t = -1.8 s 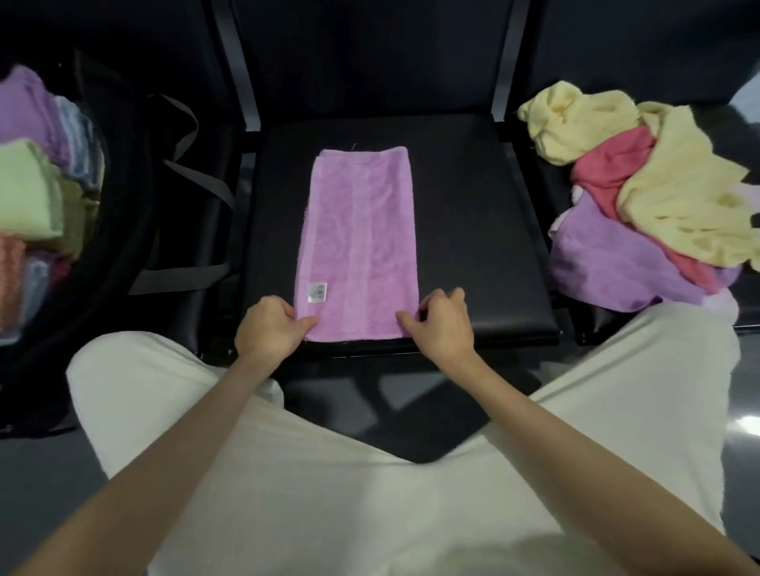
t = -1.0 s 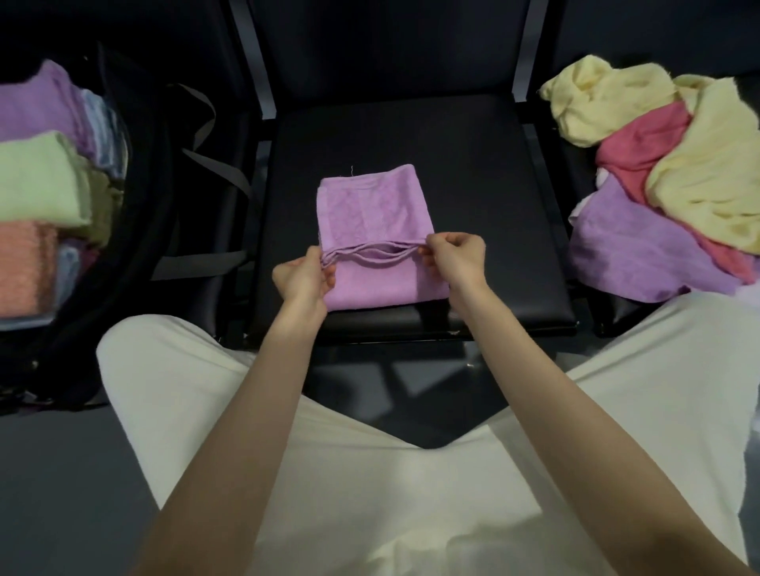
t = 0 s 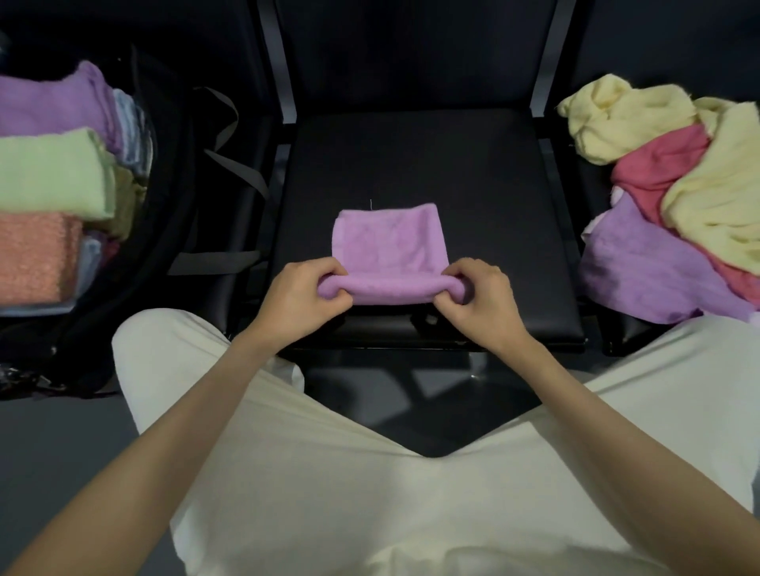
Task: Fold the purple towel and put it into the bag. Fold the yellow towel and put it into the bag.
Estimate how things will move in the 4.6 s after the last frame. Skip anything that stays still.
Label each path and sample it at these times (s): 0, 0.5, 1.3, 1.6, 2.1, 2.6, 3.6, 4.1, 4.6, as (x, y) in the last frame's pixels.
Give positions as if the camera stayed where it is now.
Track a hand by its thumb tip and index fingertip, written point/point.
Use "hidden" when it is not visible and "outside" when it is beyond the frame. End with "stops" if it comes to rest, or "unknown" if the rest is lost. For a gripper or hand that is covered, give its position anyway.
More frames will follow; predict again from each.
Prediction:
purple towel: (391, 259) (389, 265) (283, 238) (82, 135) outside (14, 85) (91, 86) stops
yellow towel: (722, 196) (722, 196) (722, 196) (722, 196) (722, 196) (722, 196) (722, 196) (722, 196) outside
left hand: (342, 295)/(345, 288) (341, 234)/(325, 223) (262, 228)/(248, 234) (69, 127)/(50, 130) outside (6, 99)/outside (419, 193)/(416, 146) (607, 215)/(622, 177) (691, 162)/(687, 140)
right hand: (444, 293)/(444, 287) (432, 234)/(444, 226) (339, 214)/(353, 219) (188, 128)/(211, 128) (35, 58)/(51, 49) (73, 97)/(98, 79) (510, 203)/(533, 162) (689, 225)/(732, 210) (745, 197)/(725, 213)

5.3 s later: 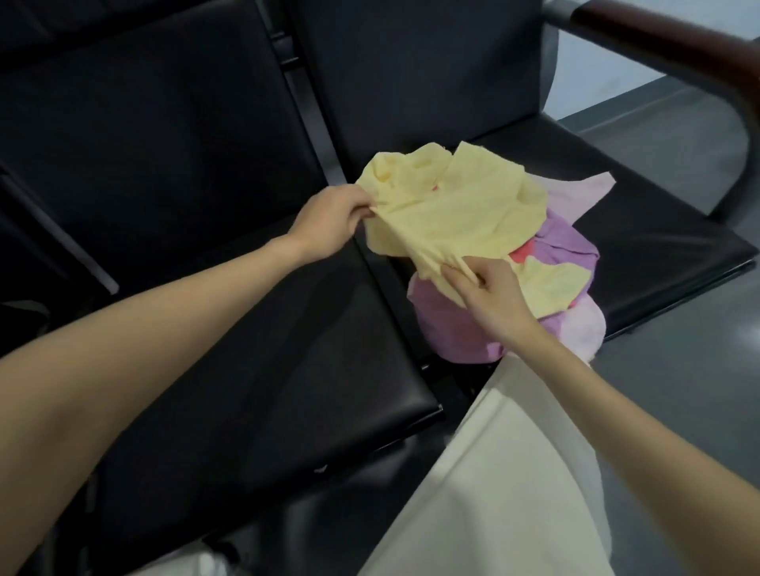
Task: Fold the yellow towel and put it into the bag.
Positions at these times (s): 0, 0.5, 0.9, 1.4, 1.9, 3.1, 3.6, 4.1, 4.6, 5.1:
yellow towel: (469, 216) (331, 333) (296, 359) (299, 343) (271, 348) (263, 364) (293, 380) (297, 374) (297, 371) (298, 382)
left hand: (368, 211)/(375, 214) (170, 378)/(189, 372) (143, 389)/(150, 410) (151, 359)/(163, 363) (172, 349)/(181, 356) (145, 375)/(163, 378) (156, 431)/(144, 462) (248, 325)/(267, 316) (268, 314)/(274, 313) (284, 328)/(293, 325)
right hand: (443, 266)/(464, 296) (308, 395)/(341, 398) (307, 319)/(308, 319) (292, 394)/(294, 395) (282, 326)/(276, 334) (278, 329)/(277, 335) (322, 353)/(313, 354) (309, 341)/(303, 339) (308, 343)/(310, 336) (297, 340)/(307, 333)

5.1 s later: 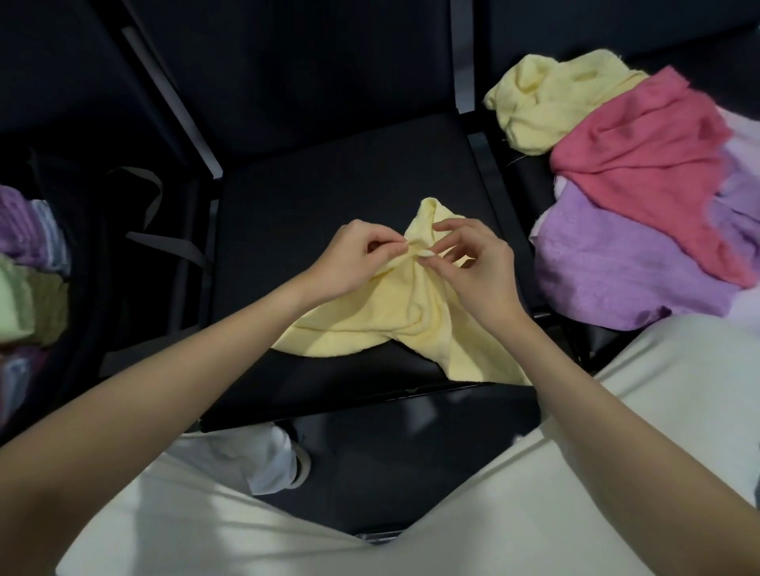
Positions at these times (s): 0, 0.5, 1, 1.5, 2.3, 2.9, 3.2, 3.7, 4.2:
yellow towel: (406, 303) (403, 302) (394, 306) (383, 309) (239, 274) (285, 209) (280, 67) (339, 261) (338, 295)
left hand: (405, 245)/(412, 243) (344, 240)/(350, 237) (236, 322)/(236, 325) (230, 323)/(222, 320) outside outside outside (199, 310)/(215, 318) (281, 368)/(282, 360)
right hand: (420, 260)/(431, 255) (422, 259)/(431, 239) (426, 259)/(424, 255) (445, 257)/(444, 260) outside outside outside (452, 300)/(454, 298) (448, 372)/(444, 368)

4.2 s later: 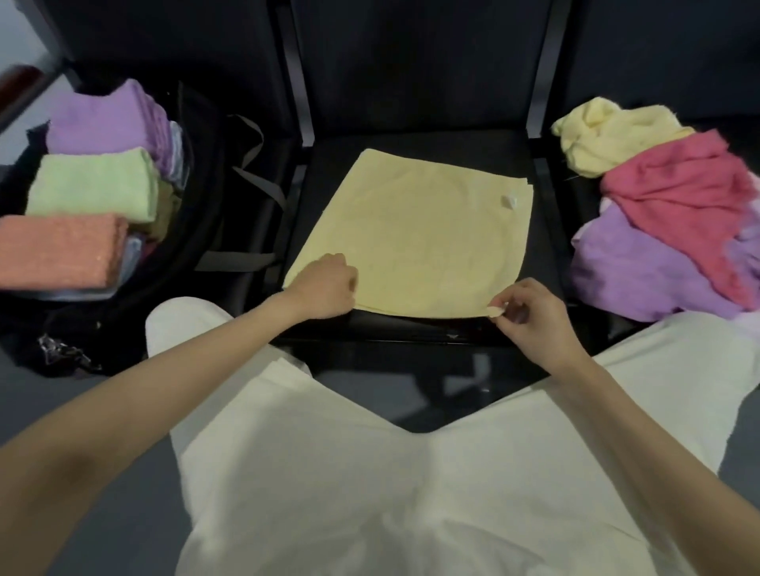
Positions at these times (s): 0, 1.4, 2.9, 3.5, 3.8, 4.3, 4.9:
yellow towel: (418, 238) (425, 224) (382, 234) (391, 251) (392, 258) (392, 238) (395, 239)
left hand: (351, 291)/(350, 288) (469, 306)/(452, 290) (330, 268)/(315, 277) (344, 301)/(329, 311) (338, 303)/(333, 306) (347, 242)/(350, 249) (348, 289)/(354, 271)
right hand: (493, 316)/(492, 311) (510, 197)/(530, 189) (407, 220)/(410, 211) (432, 315)/(440, 329) (452, 309)/(458, 311) (443, 251)/(450, 248) (450, 296)/(436, 278)

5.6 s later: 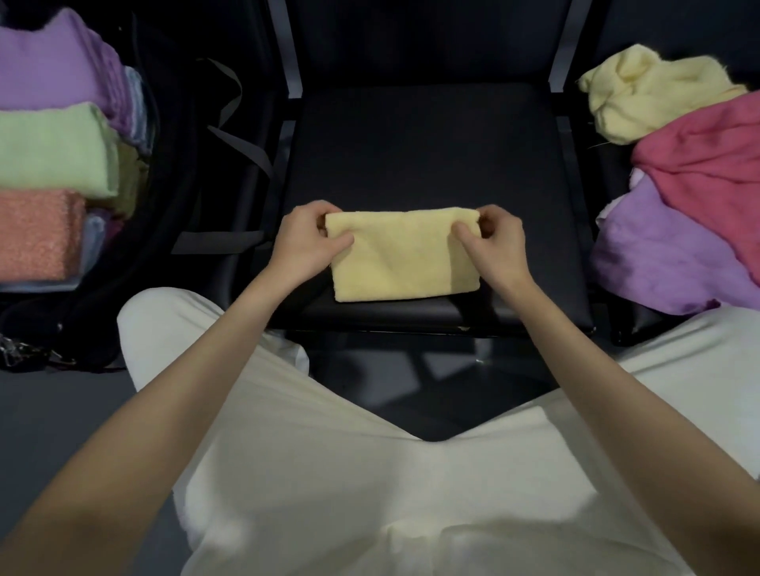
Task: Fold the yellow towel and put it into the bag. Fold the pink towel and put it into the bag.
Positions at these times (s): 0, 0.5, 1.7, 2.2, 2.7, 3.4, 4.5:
yellow towel: (404, 254) (401, 254) (24, 46) (57, 70) (49, 68) stops
pink towel: (709, 160) (709, 160) (709, 160) (709, 160) (709, 160) (709, 160) outside
left hand: (348, 235)/(348, 219) (365, 245)/(336, 254) outside outside (162, 111)/(133, 61) (563, 186)/(582, 145) outside
right hand: (457, 225)/(460, 226) (444, 237)/(467, 240) (25, 13)/outside (62, 56)/(77, 33) (252, 120)/(265, 64) (676, 213)/(721, 175) outside

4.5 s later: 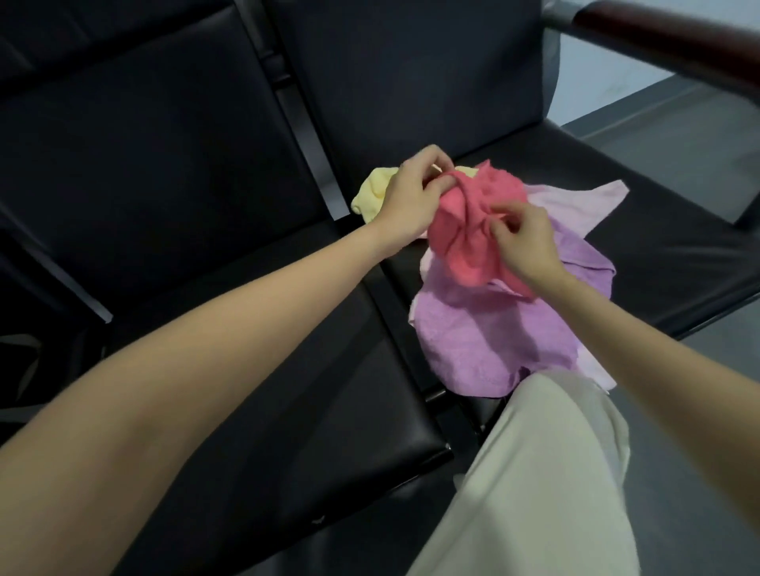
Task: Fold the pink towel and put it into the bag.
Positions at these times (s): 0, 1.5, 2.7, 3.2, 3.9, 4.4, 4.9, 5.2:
pink towel: (477, 226) (354, 343) (351, 343) (363, 349) (310, 379) (319, 400) (335, 395) (330, 400)
left hand: (447, 182)/(450, 182) (190, 423)/(187, 404) (196, 440)/(185, 456) (226, 384)/(226, 395) (127, 422)/(127, 435) (196, 439)/(196, 445) (334, 309)/(326, 319) (329, 294)/(328, 290)
right hand: (490, 219)/(481, 209) (292, 414)/(287, 406) (249, 399)/(238, 417) (374, 353)/(359, 353) (339, 403)/(325, 381) (344, 349)/(345, 350) (354, 339)/(355, 334) (351, 333)/(352, 330)

